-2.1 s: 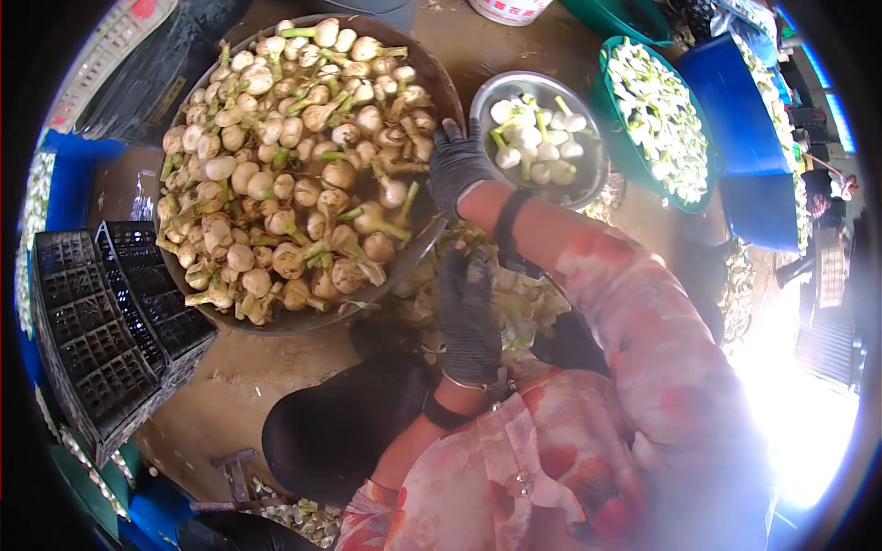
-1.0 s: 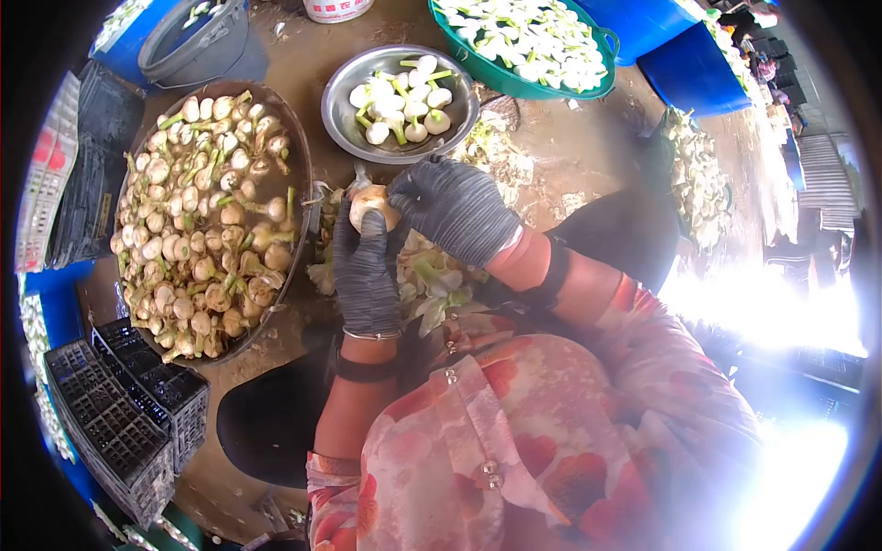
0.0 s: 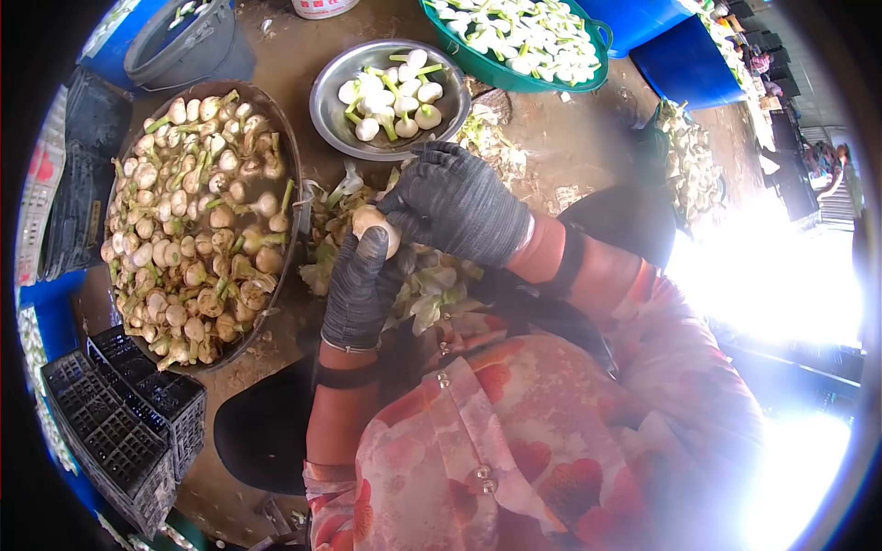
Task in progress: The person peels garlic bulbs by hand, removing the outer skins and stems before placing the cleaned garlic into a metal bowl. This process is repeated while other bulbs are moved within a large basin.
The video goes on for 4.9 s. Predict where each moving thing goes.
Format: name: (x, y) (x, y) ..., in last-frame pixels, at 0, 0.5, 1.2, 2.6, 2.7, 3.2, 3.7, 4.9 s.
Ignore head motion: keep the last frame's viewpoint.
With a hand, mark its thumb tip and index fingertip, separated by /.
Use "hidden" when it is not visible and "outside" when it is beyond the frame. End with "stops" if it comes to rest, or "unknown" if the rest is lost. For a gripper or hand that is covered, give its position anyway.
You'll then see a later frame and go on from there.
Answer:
garlic bulb with green stem: (375, 229) (399, 236) (396, 227) (350, 220) (354, 199) hidden hidden hidden
garlic bulb with green stem: hidden hidden hidden hidden hidden hidden (297, 213) (371, 214)
left hand: (383, 229)/(403, 205) (426, 258)/(388, 202) (427, 255)/(387, 196) (335, 232)/(336, 217) (341, 229)/(340, 212) (291, 238)/(293, 226) (291, 234)/(290, 214) (384, 224)/(359, 194)
right hand: (400, 217)/(395, 203) (414, 219)/(409, 210) (420, 236)/(425, 218) (355, 241)/(357, 203) (342, 197)/(351, 169) (270, 188)/(264, 170) (292, 224)/(294, 200) (403, 212)/(408, 199)

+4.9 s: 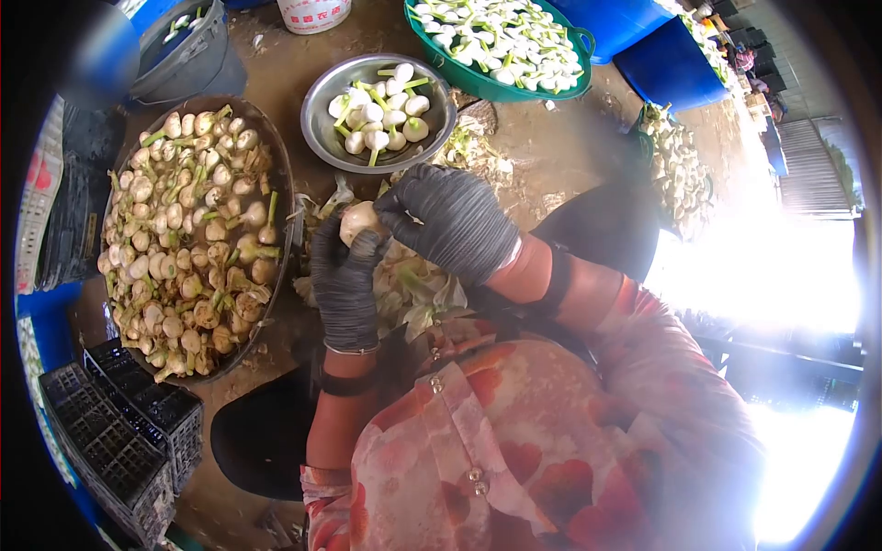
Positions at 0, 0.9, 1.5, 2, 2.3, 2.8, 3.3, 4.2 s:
garlic bulb with green stem: (361, 223) (373, 255) (392, 269) (390, 268) (396, 262) (391, 253) (337, 244) hidden
left hand: (374, 232)/(349, 204) (401, 260)/(389, 235) (421, 275)/(392, 223) (409, 277)/(366, 213) (419, 283)/(365, 201) (408, 259)/(361, 198) (316, 234)/(319, 206) (350, 250)/(331, 235)
right hand: (392, 220)/(396, 208) (404, 249)/(397, 228) (402, 241)/(394, 230) (401, 248)/(402, 233) (411, 241)/(397, 231) (398, 212)/(406, 211) (376, 242)/(384, 204) (259, 193)/(267, 180)

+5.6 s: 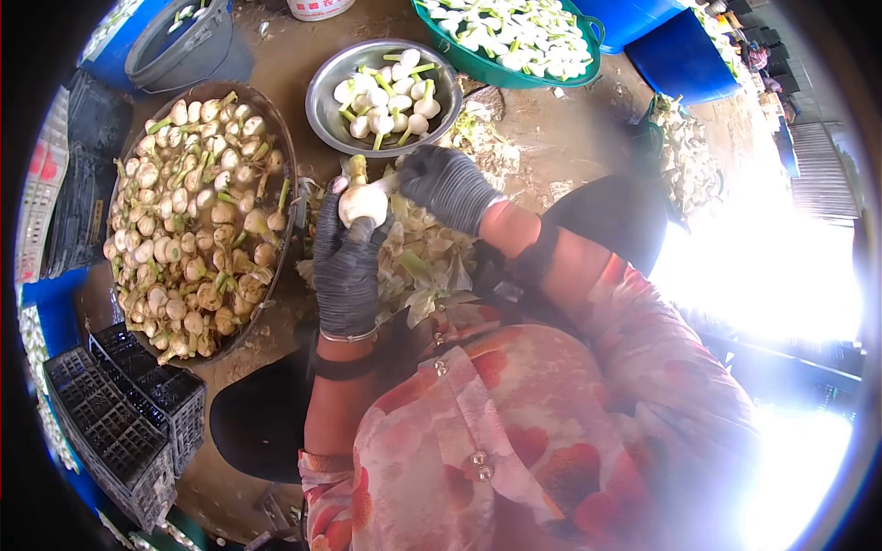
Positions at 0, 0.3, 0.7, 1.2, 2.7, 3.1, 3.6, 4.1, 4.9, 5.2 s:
garlic bulb with green stem: (362, 205) (354, 217) (373, 230) (374, 223) hidden hidden hidden hidden hidden hidden
large garlic bulb with green stem: (256, 220) (256, 220) (256, 220) (256, 220) (239, 227) (289, 222) (360, 197) (347, 204) (349, 208) (354, 217)
left hand: (372, 213)/(347, 179) (359, 219)/(348, 179) (389, 244)/(373, 186) (384, 228)/(353, 185) (254, 255)/(251, 245) (282, 234)/(298, 212) (365, 202)/(347, 184) (356, 211)/(341, 186) (361, 223)/(342, 190) (386, 227)/(356, 193)
right hand: (409, 178)/(414, 177) (401, 179)/(395, 150) (390, 207)/(399, 201) (399, 222)/(393, 211) (251, 235)/(265, 218) (312, 216)/(297, 200) (393, 184)/(398, 180) (427, 154)/(435, 155) (425, 156)/(433, 154) (397, 186)/(394, 164)

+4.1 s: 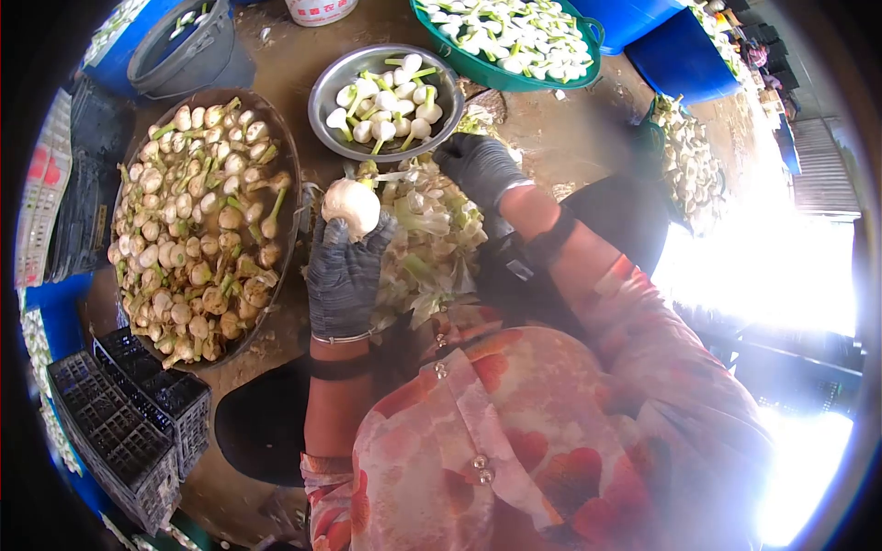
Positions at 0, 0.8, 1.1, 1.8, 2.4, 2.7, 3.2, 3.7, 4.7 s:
large garlic bulb with green stem: (351, 208) (355, 210) (360, 218) (394, 236) (393, 237) (397, 224) (392, 217) (377, 231) (352, 72)
left hand: (360, 216)/(345, 190) (365, 227)/(346, 195) (390, 230)/(361, 198) (411, 255)/(394, 208) (384, 231)/(401, 235) (426, 257)/(388, 203) (405, 233)/(366, 186) (371, 231)/(364, 220) (251, 247)/(262, 230)
right hand: (430, 158)/(438, 159) (428, 160)/(436, 158) (401, 190)/(398, 168) (405, 210)/(411, 204) (412, 229)/(408, 213) (408, 196)/(411, 202) (404, 196)/(411, 200) (432, 259)/(435, 236) (283, 220)/(275, 211)

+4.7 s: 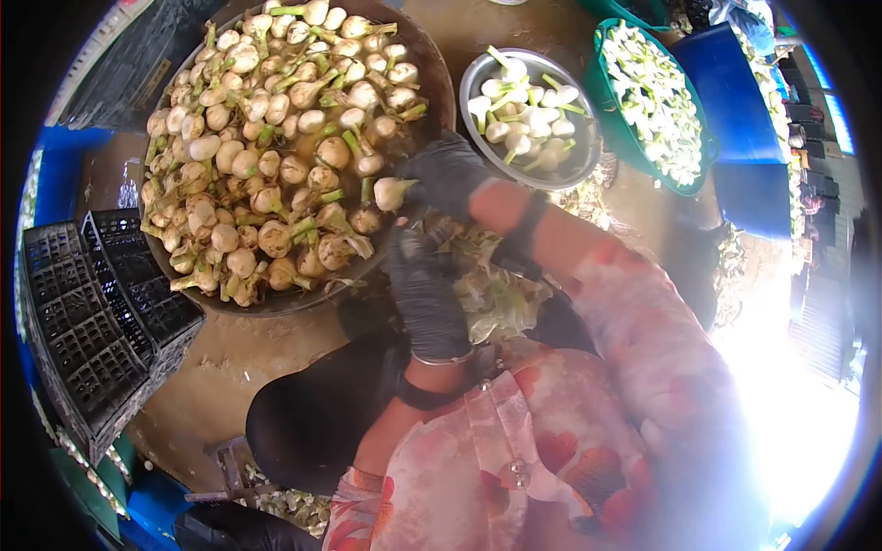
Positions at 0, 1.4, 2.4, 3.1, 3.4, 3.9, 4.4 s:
small garlic bulb with long green stem: (390, 193) (607, 289) (599, 293) (535, 273) (684, 148) hidden hidden
garlic bulb with green stem: hidden (422, 155) (422, 155) (422, 155) (422, 155) (450, 182) (484, 216)
left hand: (416, 230)/(426, 211) (584, 274)/(567, 225) (586, 302)/(582, 246) (511, 247)/(515, 229) (539, 260)/(521, 235) (457, 234)/(445, 216) (493, 235)/(482, 206)
right hand: (421, 196)/(409, 180) (608, 267)/(607, 250) (577, 287)/(574, 270) (548, 304)/(559, 250) (653, 134)/(666, 125) (395, 165)/(401, 161) (484, 211)/(477, 194)

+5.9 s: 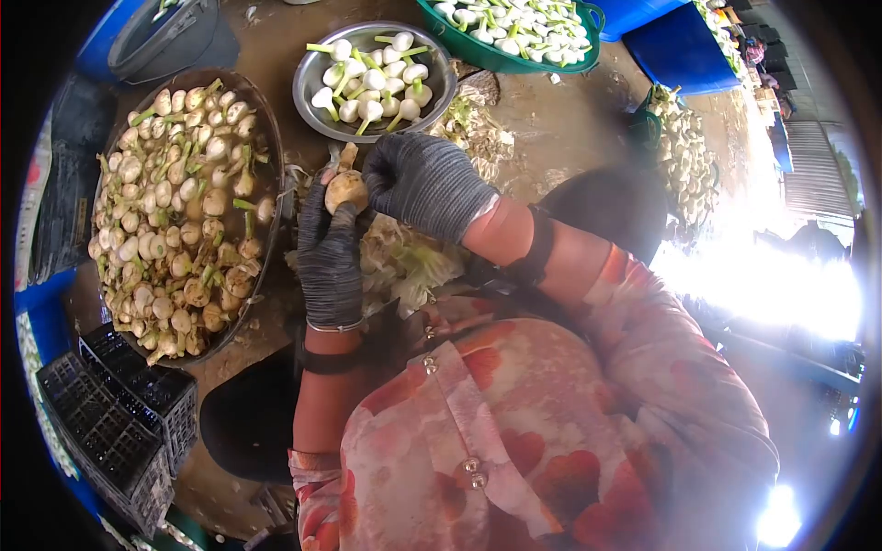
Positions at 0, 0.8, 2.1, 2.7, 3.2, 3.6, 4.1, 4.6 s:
garlic bulb with green stem: (346, 193) (355, 194) (381, 218) (375, 204) (344, 204) hidden hidden hidden
garlic bulb with green stem: (265, 209) (265, 209) (265, 209) (265, 209) (265, 209) (265, 209) (256, 215) (314, 199)
left hand: (349, 201)/(334, 169) (362, 203)/(348, 169) (404, 231)/(368, 173) (394, 217)/(345, 164) (341, 199)/(328, 182) (313, 207)/(306, 193) (261, 230)/(256, 223) (309, 199)/(305, 182)
right hand: (376, 184)/(379, 172) (387, 176)/(395, 173) (398, 218)/(400, 199) (394, 186)/(395, 184) (368, 213)/(377, 188) (335, 62)/(346, 43) (246, 219)/(256, 209) (341, 163)/(348, 157)

